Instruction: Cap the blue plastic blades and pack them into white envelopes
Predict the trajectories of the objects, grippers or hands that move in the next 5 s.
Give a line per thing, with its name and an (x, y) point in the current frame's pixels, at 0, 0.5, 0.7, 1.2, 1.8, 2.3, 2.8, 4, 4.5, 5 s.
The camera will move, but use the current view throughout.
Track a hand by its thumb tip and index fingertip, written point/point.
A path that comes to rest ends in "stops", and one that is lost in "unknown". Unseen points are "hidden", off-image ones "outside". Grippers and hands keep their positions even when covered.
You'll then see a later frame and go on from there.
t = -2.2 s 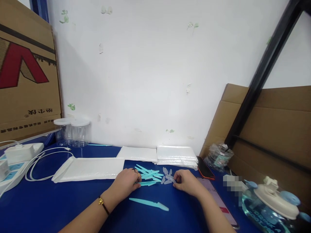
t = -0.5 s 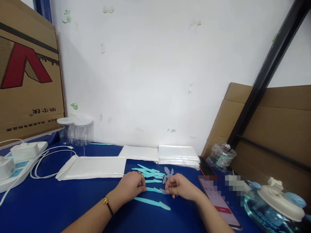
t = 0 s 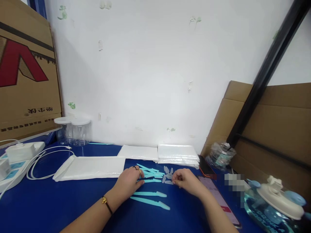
left hand: (143, 182)/(144, 180) (142, 182)/(143, 182) (142, 181)/(142, 183) (147, 179)/(144, 181) (148, 190)/(146, 189) (140, 177)/(141, 178) (144, 174)/(144, 177) (140, 179)/(140, 179) (141, 179)/(141, 182) (142, 181)/(143, 182)
right hand: (173, 183)/(172, 184) (171, 186)/(167, 185) (170, 181)/(170, 178) (172, 166)/(173, 167) (166, 178)/(164, 178) (172, 181)/(166, 180) (163, 177)/(160, 178) (172, 179)/(169, 179) (168, 186)/(167, 182) (168, 186)/(167, 182)

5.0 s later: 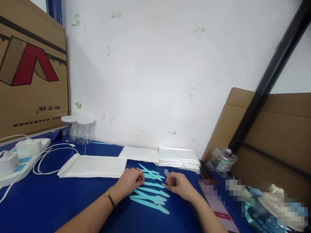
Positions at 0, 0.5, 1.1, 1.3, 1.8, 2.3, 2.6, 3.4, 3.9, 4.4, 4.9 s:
left hand: (142, 182)/(143, 184) (144, 185)/(145, 187) (145, 169)/(145, 170) (146, 166)/(145, 169) (149, 164)/(147, 172) (149, 166)/(148, 174) (153, 171)/(151, 180) (144, 171)/(143, 176) (145, 172)/(144, 177) (146, 174)/(148, 174) (143, 173)/(143, 175)
right hand: (168, 189)/(167, 185) (164, 191)/(164, 187) (173, 179)/(171, 180) (174, 177)/(171, 178) (178, 165)/(175, 165) (173, 167)/(172, 168) (168, 171)/(167, 172) (176, 179)/(174, 178) (166, 179)/(163, 180) (173, 174)/(167, 172) (173, 181)/(173, 179)

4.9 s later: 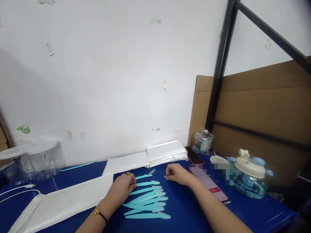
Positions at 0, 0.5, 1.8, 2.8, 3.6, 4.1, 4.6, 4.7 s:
left hand: (135, 185)/(135, 187) (135, 185)/(137, 186) (133, 181)/(134, 183) (134, 181)/(135, 182) (139, 179)/(139, 180) (145, 199)/(144, 176) (145, 215)/(148, 204) (146, 213)/(150, 205)
right hand: (167, 179)/(167, 177) (162, 181)/(162, 179) (166, 174)/(163, 174) (167, 174)/(163, 174) (156, 170)/(154, 168) (155, 182)/(153, 176) (159, 211)/(153, 200) (161, 209)/(154, 201)

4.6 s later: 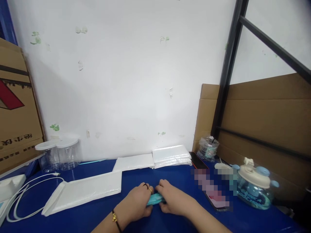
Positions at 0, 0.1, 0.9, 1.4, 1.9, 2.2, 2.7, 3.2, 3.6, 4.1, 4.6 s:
bunch of blue plastic blades: (155, 199) (156, 198) (155, 196) (150, 199) (183, 187) (187, 191) (199, 186) (181, 171) (176, 142) hidden hidden
white padded envelope: (85, 190) (85, 190) (85, 190) (85, 190) (87, 191) (97, 179) (141, 174) (156, 180) (164, 177) (167, 177) (163, 168)
left hand: (150, 207)/(153, 199) (151, 206)/(155, 201) (167, 196)/(165, 190) (157, 190)/(154, 182) (107, 210)/(112, 172) (101, 189)/(102, 170) (132, 170)/(135, 167) (146, 181)/(157, 183) (144, 188)/(155, 187) (148, 188)/(160, 190) (153, 184)/(156, 186)
right hand: (162, 206)/(158, 196) (164, 205)/(158, 197) (140, 195)/(134, 180) (157, 222)/(154, 174) (173, 190)/(169, 188) (179, 188)/(175, 187) (194, 176)/(181, 188) (174, 165)/(163, 165) (165, 139)/(164, 140) (164, 140)/(163, 141) (192, 122)/(172, 127)

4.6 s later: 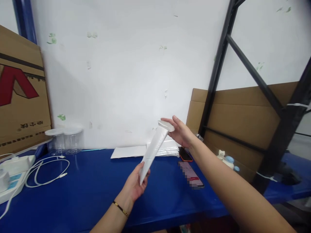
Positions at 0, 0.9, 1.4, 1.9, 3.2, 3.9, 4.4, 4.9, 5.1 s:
white padded envelope: (153, 151) (144, 151) (161, 140) (162, 144) stops
white padded envelope: (129, 152) (129, 152) (129, 152) (129, 150) (135, 164) (133, 158) (117, 149) (104, 150) (108, 160)
bunch of blue plastic blades: hidden hidden hidden hidden hidden (156, 166) (147, 170) (137, 175) (143, 174)
left hand: (145, 163)/(146, 165) (135, 159)/(138, 160) (121, 148)/(120, 148) (120, 151)/(117, 149) (123, 175)/(132, 165) (128, 168)/(138, 155) (115, 161)/(128, 148) (105, 159)/(115, 144) (102, 171)/(112, 154)
right hand: (174, 116)/(161, 120) (157, 131)/(154, 128) (170, 134)/(171, 139) (143, 157)/(139, 147) (159, 150)/(157, 148) (156, 157)/(153, 157) (152, 163)/(149, 162) (143, 174)/(139, 167) (152, 160)/(148, 158)

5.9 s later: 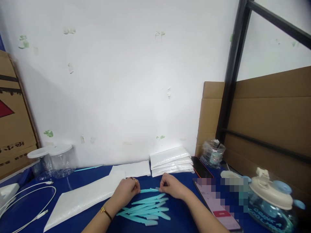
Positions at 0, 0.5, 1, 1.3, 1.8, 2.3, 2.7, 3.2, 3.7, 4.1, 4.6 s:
left hand: (137, 190)/(138, 192) (143, 197)/(142, 193) (134, 190)/(134, 188) (141, 198)/(140, 199) (134, 192)/(133, 190) (141, 200)/(140, 201) (139, 191)/(138, 192) (147, 204)/(145, 202) (137, 193)/(137, 187) (146, 199)/(144, 202) (144, 211)/(143, 208)
right hand: (161, 189)/(162, 190) (163, 195)/(163, 192) (169, 186)/(169, 183) (163, 202)/(164, 197) (169, 186)/(170, 185) (155, 197)/(157, 199) (164, 187)/(165, 189) (161, 209)/(162, 203) (165, 200)/(167, 196) (163, 203)/(165, 200) (163, 219)/(167, 214)

